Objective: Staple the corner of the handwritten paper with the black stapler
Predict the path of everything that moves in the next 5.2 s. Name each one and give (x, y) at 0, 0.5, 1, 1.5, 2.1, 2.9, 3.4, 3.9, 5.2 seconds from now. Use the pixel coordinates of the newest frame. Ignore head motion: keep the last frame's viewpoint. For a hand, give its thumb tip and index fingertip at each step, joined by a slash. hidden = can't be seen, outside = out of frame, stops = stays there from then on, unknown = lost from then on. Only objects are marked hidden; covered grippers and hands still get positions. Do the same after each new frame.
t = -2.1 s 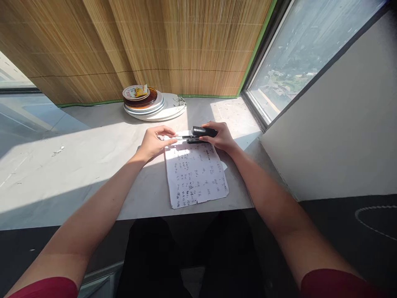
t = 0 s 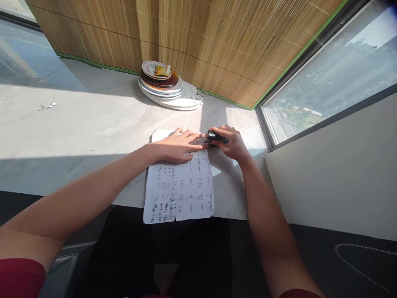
black stapler: (215, 138) (215, 138) (213, 140) (213, 139) (211, 140) (221, 132) (223, 131) (180, 151) (188, 161)
left hand: (191, 157)/(207, 151) (190, 159)/(208, 151) (191, 159)/(207, 151) (191, 159)/(207, 152) (192, 157)/(209, 149) (191, 155)/(204, 144) (192, 155)/(203, 145) (145, 91)/(141, 109) (130, 100)/(130, 112)
right hand: (213, 139)/(207, 132) (214, 137)/(205, 131) (212, 138)/(203, 133) (211, 139)/(203, 134) (211, 139)/(202, 136) (221, 137)/(221, 128) (222, 134)/(222, 128) (184, 154)/(185, 148) (196, 130)/(198, 121)

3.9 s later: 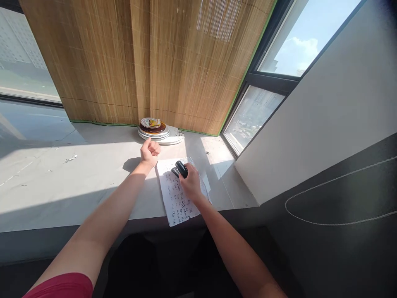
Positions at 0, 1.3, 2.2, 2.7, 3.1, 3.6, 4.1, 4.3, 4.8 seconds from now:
black stapler: (180, 170) (186, 175) (186, 175) (191, 181) (191, 185) (196, 191) (196, 189) (193, 187) (187, 182)
left hand: (151, 138)/(149, 149) (141, 144)/(141, 151) (154, 187)/(159, 179) (165, 188)/(168, 179) (165, 188)/(168, 179) (166, 189)/(168, 180) (167, 190)/(166, 178) (167, 190)/(167, 179) (155, 170)/(159, 164)
right hand: (182, 172)/(181, 168) (186, 156)/(186, 150) (182, 163)/(183, 155) (188, 172)/(188, 171) (191, 185)/(189, 177) (208, 176)/(204, 184) (206, 175)/(204, 183) (192, 181)/(193, 174) (188, 182)/(185, 177)

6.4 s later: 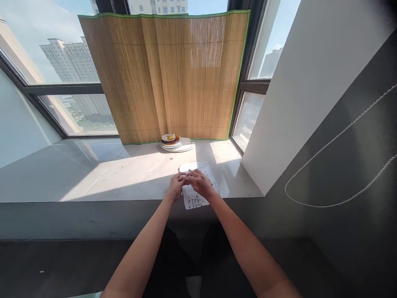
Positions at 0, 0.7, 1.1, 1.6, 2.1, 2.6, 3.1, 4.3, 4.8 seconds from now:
black stapler: (191, 176) (202, 179) stops
small strip of staples: (171, 158) (171, 158) (171, 158) hidden hidden hidden hidden (189, 174) (189, 175)
left hand: (189, 176)/(187, 175) (187, 172)/(189, 179) (186, 172)/(188, 178) (175, 163)/(177, 162) (174, 171)/(178, 171) (184, 172)/(185, 175) (186, 174)/(190, 172) (189, 176)/(192, 175) (189, 177)/(191, 174)
right hand: (189, 179)/(182, 181) (215, 163)/(213, 164) (219, 166)/(215, 165) (217, 169)/(216, 168) (217, 169)/(216, 168) (217, 170)/(216, 168) (204, 173)/(205, 169) (202, 180)/(199, 175) (203, 180)/(200, 175)

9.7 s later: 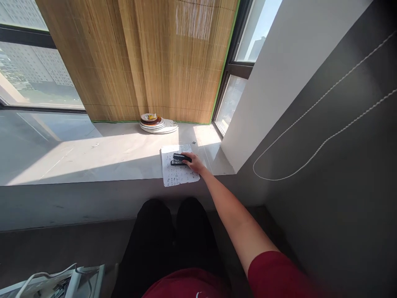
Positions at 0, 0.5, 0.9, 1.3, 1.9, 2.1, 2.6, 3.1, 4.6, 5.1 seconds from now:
black stapler: (181, 160) (182, 160) (182, 160) (204, 153) (199, 151) (200, 150) (200, 152) (200, 152) (202, 151) (204, 148)
handwritten paper: (179, 166) (179, 166) (179, 166) (180, 166) (179, 168) (177, 173) (181, 174) (182, 175) (182, 175) (184, 170)
right hand: (183, 160)/(180, 154) (181, 163)/(180, 156) (182, 163)/(179, 156) (204, 155)/(201, 149) (202, 153)/(197, 145) (202, 153)/(198, 145) (204, 153)/(197, 147) (204, 153)/(197, 147) (206, 153)/(202, 145) (207, 152)/(207, 148)

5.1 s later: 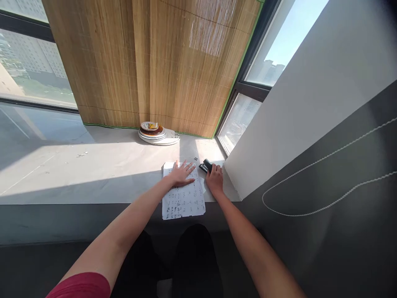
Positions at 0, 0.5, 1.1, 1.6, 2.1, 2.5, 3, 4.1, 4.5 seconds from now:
black stapler: (207, 167) (208, 168) (195, 173) (204, 175) (166, 168) (150, 170) (179, 169) (180, 175) (180, 175)
handwritten paper: (183, 190) (183, 191) (196, 190) (205, 189) (166, 182) (149, 186) (179, 183) stops
left hand: (195, 178)/(197, 167) (129, 169)/(130, 162) (129, 170)/(130, 163) (129, 170)/(130, 163) (122, 165)/(125, 159) (120, 165)/(123, 160) (154, 177)/(158, 171) (167, 180)/(164, 171) (168, 182)/(163, 171)
right hand: (210, 171)/(210, 167) (207, 169)/(209, 170) (196, 175)/(197, 174) (205, 165)/(202, 165) (166, 161)/(164, 155) (152, 162)/(151, 153) (182, 163)/(179, 158) (189, 175)/(187, 168) (191, 170)/(188, 173)

